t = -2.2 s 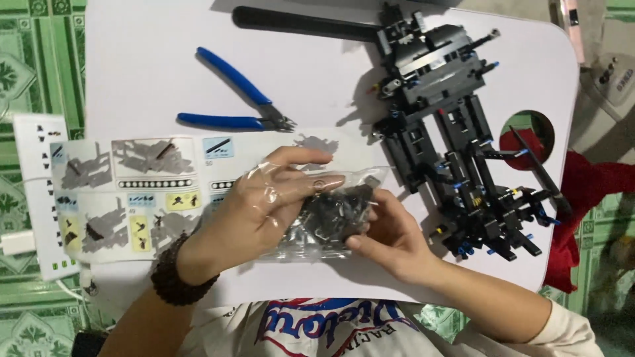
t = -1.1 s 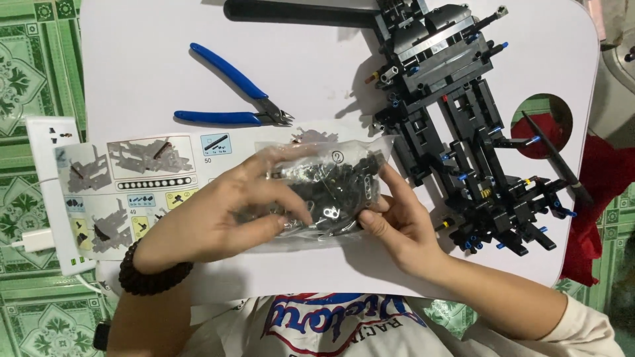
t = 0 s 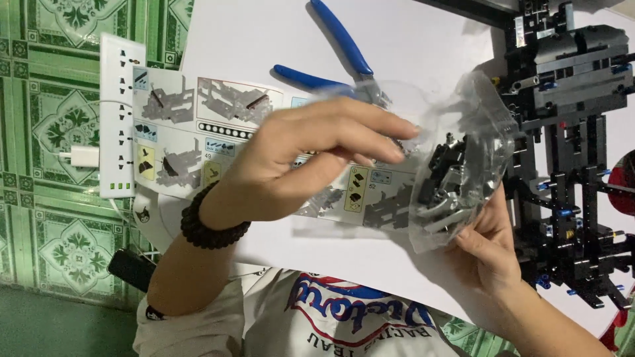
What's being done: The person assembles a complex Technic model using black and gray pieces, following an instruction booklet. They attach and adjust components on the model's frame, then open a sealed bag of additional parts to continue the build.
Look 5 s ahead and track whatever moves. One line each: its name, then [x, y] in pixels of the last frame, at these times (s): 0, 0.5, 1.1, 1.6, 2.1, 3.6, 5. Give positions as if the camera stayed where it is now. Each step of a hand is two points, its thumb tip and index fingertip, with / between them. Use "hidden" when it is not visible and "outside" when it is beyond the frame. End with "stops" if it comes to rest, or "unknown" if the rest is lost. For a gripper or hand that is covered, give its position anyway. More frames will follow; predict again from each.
clear plastic bag of parts: [456, 169] [430, 175] [405, 196] [420, 162] [435, 212] [422, 214] [439, 214]
left hand: [343, 152]/[387, 160] [327, 133]/[356, 153] [384, 173]/[381, 163] [384, 146]/[394, 145] [401, 189]/[437, 205] [437, 222]/[460, 194] [434, 202]/[452, 191]
right hand: [456, 231]/[476, 160] [445, 225]/[474, 166] [453, 231]/[431, 182] [437, 249]/[424, 185] [453, 237]/[454, 184] [445, 224]/[433, 207] [468, 217]/[454, 198]

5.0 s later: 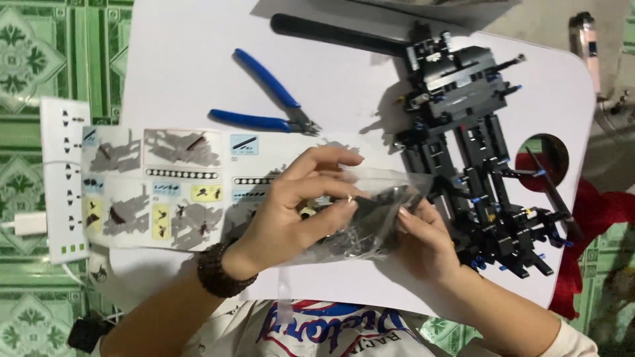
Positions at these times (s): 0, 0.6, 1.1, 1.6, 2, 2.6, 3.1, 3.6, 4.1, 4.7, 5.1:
clear plastic bag of parts: [367, 218] [365, 218] [366, 216] [393, 252] [379, 253] [380, 247] [388, 252] [378, 255] [381, 231] [359, 204] [362, 199]
left hand: [352, 208]/[365, 197] [351, 212]/[358, 206] [316, 189]/[330, 183] [368, 312]/[367, 310] [331, 322]/[351, 317] [342, 310]/[354, 308] [356, 299]/[363, 300] [350, 291]/[364, 293] [351, 266]/[366, 255] [327, 188]/[349, 165] [325, 186]/[354, 163]
right hand: [397, 217]/[384, 203] [405, 213]/[392, 196] [417, 211]/[404, 197] [416, 226]/[384, 213] [408, 225]/[382, 218] [407, 218]/[378, 217] [419, 224]/[386, 219] [407, 219]/[375, 217] [419, 210]/[402, 190] [409, 235]/[408, 160] [386, 238]/[387, 197]

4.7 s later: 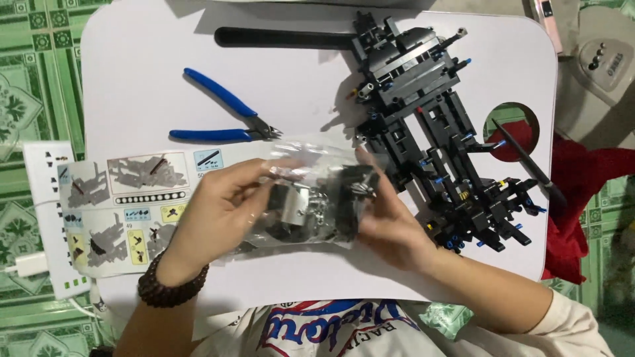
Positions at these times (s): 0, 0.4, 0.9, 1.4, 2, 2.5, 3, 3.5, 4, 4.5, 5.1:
clear plastic bag of parts: [313, 200] [315, 195] [314, 207] [308, 210] [314, 221] [314, 223] [389, 205] [356, 226] [328, 230] [313, 221] [325, 210]
flat black rectangular piece: hidden hidden hidden hidden hidden hidden hidden [190, 211] [206, 177] [206, 180] [206, 184]
left hand: [277, 190]/[295, 164] [272, 188]/[298, 162] [287, 202]/[304, 172] [295, 208]/[313, 187] [321, 222]/[323, 196] [302, 236]/[295, 208] [291, 245]/[282, 233] [176, 228]/[169, 219] [191, 185]/[198, 179] [208, 214]/[234, 212] [252, 223]/[276, 213]
right hand: [365, 224]/[362, 150] [349, 230]/[345, 189] [349, 228]/[339, 211] [351, 227]/[338, 214] [341, 230]/[327, 216] [327, 235]/[319, 208] [427, 192]/[404, 193] [359, 230]/[340, 230] [363, 211]/[321, 201] [333, 241]/[336, 213] [364, 216]/[350, 200]

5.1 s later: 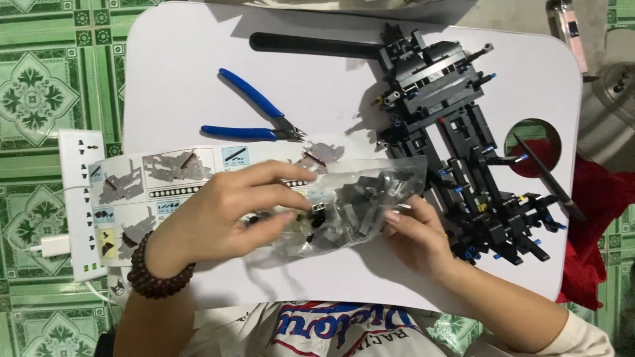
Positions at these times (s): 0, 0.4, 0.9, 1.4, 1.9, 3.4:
clear plastic bag of parts: [352, 210] [345, 214] [365, 203] [366, 204] [355, 204] [337, 216]
black curved panel piece: hidden [313, 230] [213, 192] [201, 177] [195, 181] hidden
left hand: [289, 214]/[311, 206] [305, 242]/[320, 212] [212, 212]/[219, 176] [181, 191]/[224, 165] [169, 186]/[222, 177] [311, 208]/[332, 181]
right hand: [390, 218]/[377, 202] [388, 218]/[370, 195] [385, 207]/[374, 163] [393, 209]/[381, 175] [378, 207]/[368, 162] [374, 228]/[364, 199]

